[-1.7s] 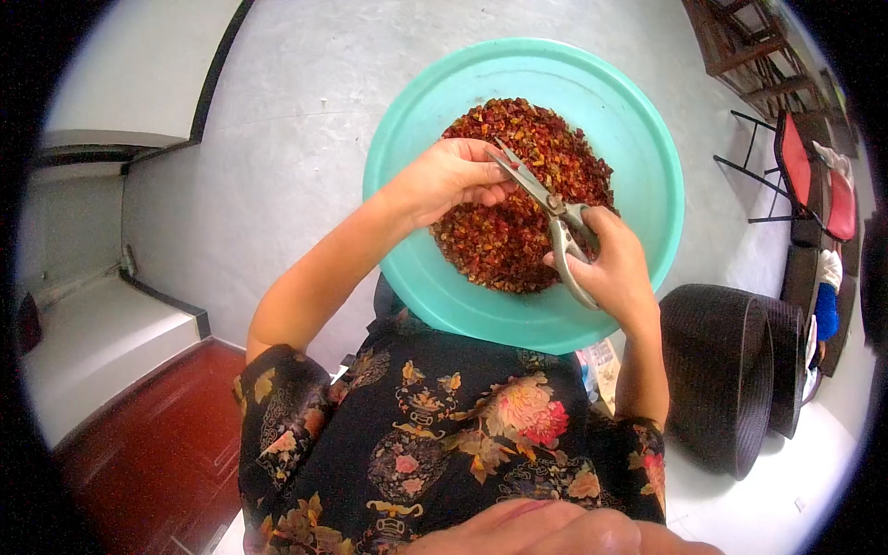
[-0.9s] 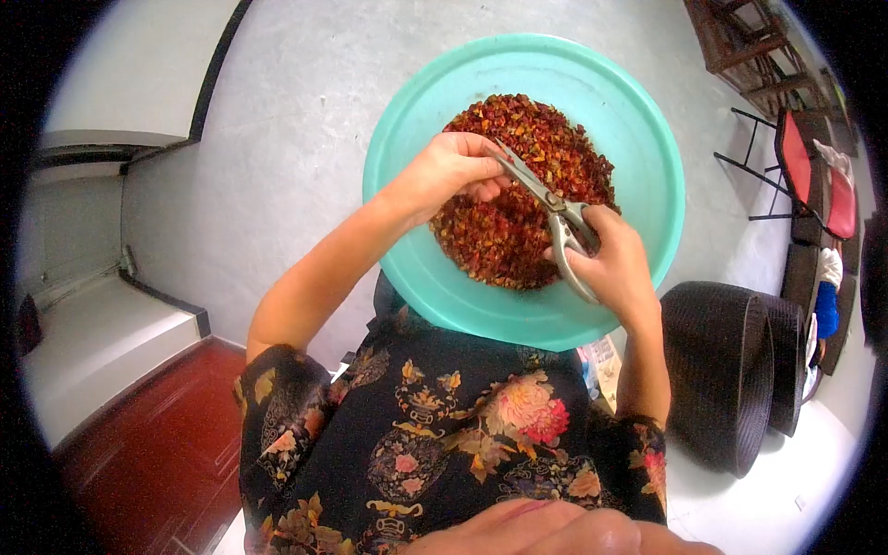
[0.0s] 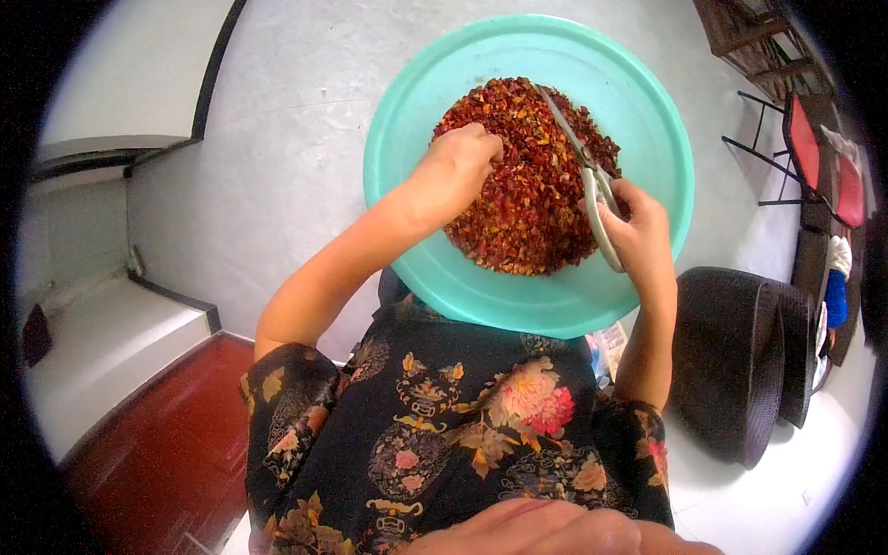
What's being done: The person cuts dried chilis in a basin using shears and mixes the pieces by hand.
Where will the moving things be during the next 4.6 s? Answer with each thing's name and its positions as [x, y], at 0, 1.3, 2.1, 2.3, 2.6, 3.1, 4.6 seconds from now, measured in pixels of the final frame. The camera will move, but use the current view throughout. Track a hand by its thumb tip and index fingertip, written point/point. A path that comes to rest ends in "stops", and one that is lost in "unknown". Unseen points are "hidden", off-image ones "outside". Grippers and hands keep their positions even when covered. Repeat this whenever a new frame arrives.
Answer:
metal shears with grey handles: [586, 158] [583, 173] [576, 188] [572, 190] [585, 187] [571, 192] [570, 188]
small handful of dried chili pieces: hidden hidden [513, 136] [517, 154] [514, 126] [517, 150] [509, 148]
left hand: [485, 168]/[496, 155] [487, 151]/[483, 148] [500, 140]/[514, 131] [514, 163]/[532, 160] [489, 135]/[513, 124] [513, 149]/[522, 152] [506, 147]/[509, 149]
right hand: [593, 205]/[605, 199] [582, 214]/[603, 208] [564, 237]/[590, 222] [561, 243]/[587, 220] [569, 233]/[591, 215] [561, 246]/[589, 224] [558, 236]/[589, 227]

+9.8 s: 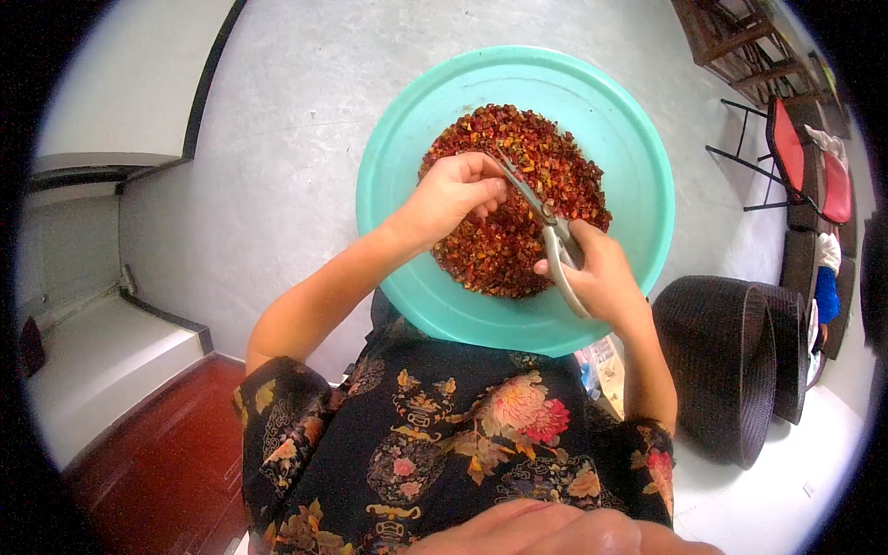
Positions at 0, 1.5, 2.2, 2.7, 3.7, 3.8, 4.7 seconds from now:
metal shears with grey handles: [548, 221] [546, 224] [547, 221] [545, 224] [548, 224] [546, 225] [646, 208]
left hand: [502, 185]/[508, 184] [505, 192]/[504, 196] [501, 183]/[509, 182] [500, 185]/[505, 188] [505, 185]/[512, 185] [502, 186]/[508, 188] [493, 202]/[496, 191]
right hand: [535, 267]/[567, 250] [541, 260]/[567, 254] [534, 269]/[566, 248] [541, 259]/[564, 252] [536, 262]/[563, 255] [538, 259]/[562, 252] [618, 249]/[607, 232]

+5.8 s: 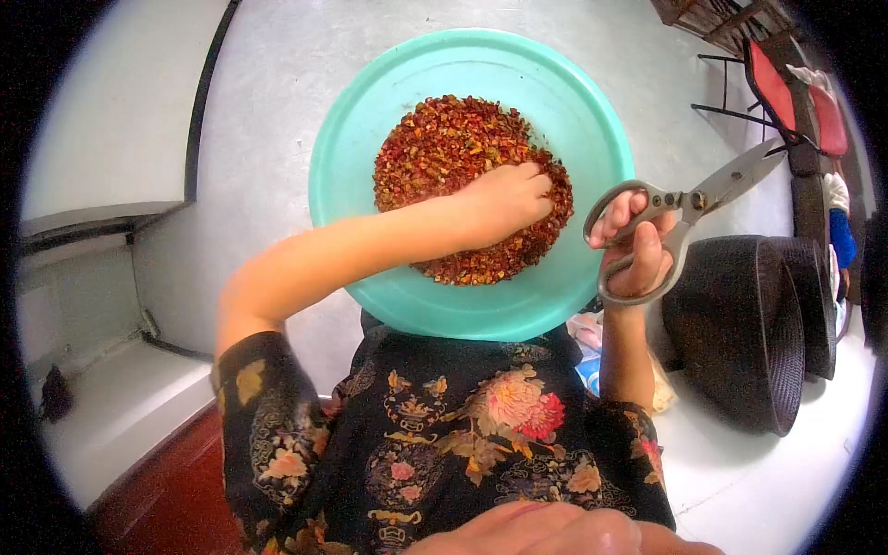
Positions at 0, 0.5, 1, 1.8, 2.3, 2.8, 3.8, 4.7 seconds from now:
metal shears with grey handles: [690, 203] [670, 185] [516, 184] [501, 193] [502, 198] [538, 178] [512, 201] [546, 156]
left hand: [526, 215]/[537, 209] [454, 153]/[458, 154] [424, 156]/[430, 151] [442, 177]/[451, 169] [442, 178]/[451, 174] [433, 173]/[449, 155] [439, 177]/[449, 162] [444, 176]/[446, 165]
right hand: [645, 228]/[633, 195] [627, 212]/[620, 192] [502, 229]/[542, 210] [500, 249]/[542, 220] [506, 250]/[542, 218] [521, 226]/[551, 215] [509, 258]/[542, 221] [537, 199]/[559, 193]

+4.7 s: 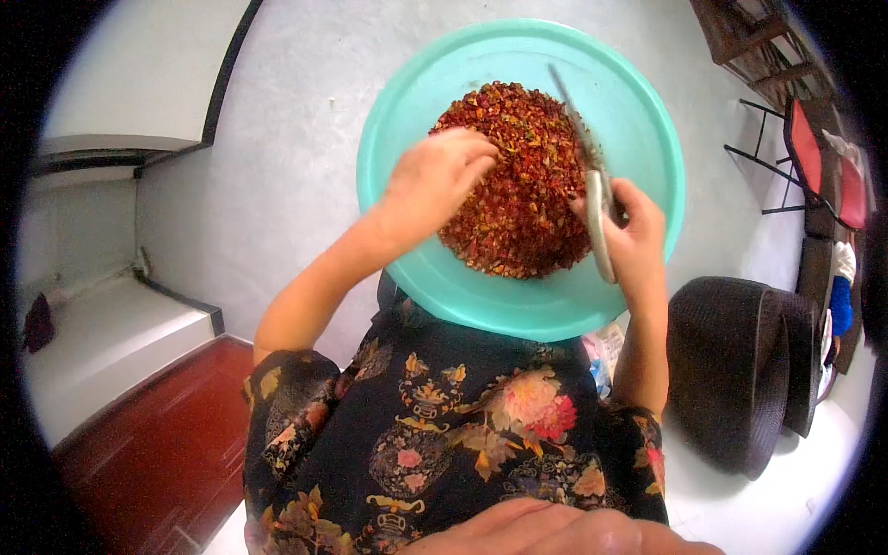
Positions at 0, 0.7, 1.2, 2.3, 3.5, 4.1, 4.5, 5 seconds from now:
metal shears with grey handles: [592, 164] [654, 153] [642, 150] [633, 149] [600, 176] [563, 192] stops
left hand: [490, 160]/[492, 150] [482, 193]/[487, 180] [490, 195]/[501, 191] [500, 194]/[508, 186] [494, 122]/[501, 122] [516, 159]/[525, 155] [508, 163]/[513, 161] [508, 160]/[517, 155]
right hand: [576, 203]/[596, 202] [625, 176]/[625, 171] [613, 179]/[617, 168] [608, 182]/[610, 180] [578, 217]/[596, 205] [554, 243]/[587, 218] [552, 246]/[590, 228] [550, 253]/[588, 229]

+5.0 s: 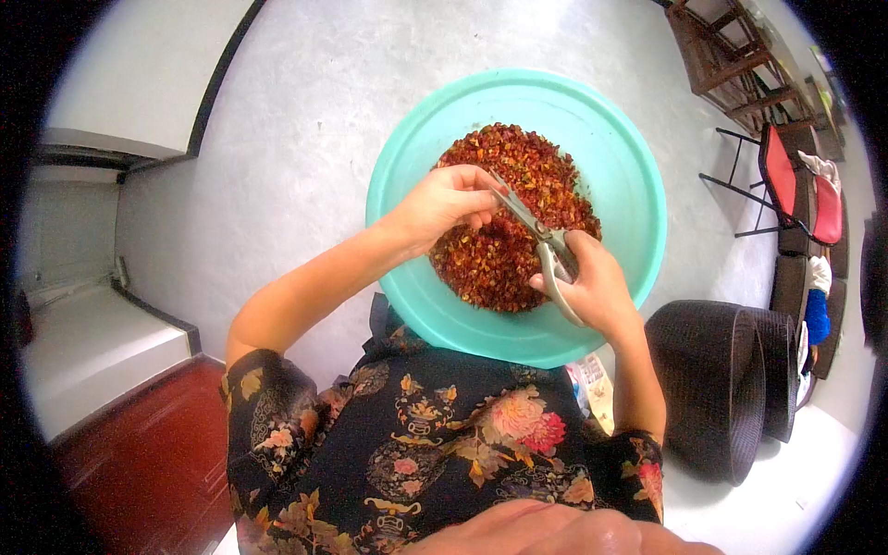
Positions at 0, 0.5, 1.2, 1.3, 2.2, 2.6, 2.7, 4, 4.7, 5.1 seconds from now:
metal shears with grey handles: [542, 233] [546, 231] [543, 233] [542, 235] [622, 197] [554, 231] [552, 231] [564, 215] [549, 235] [547, 234]
left hand: [494, 198]/[502, 193] [492, 195]/[496, 201] [494, 194]/[497, 199] [497, 196]/[499, 203] [496, 204]/[503, 185] [483, 180]/[490, 178] [481, 181]/[489, 180] [496, 208]/[504, 197] [485, 173]/[491, 169] [478, 176]/[485, 174]
right hand: [530, 282]/[564, 260] [535, 281]/[570, 263] [533, 280]/[569, 260] [533, 281]/[569, 260] [601, 229]/[598, 223] [547, 276]/[570, 256] [546, 277]/[569, 254] [567, 256]/[584, 250] [542, 283]/[570, 253] [556, 277]/[575, 256]

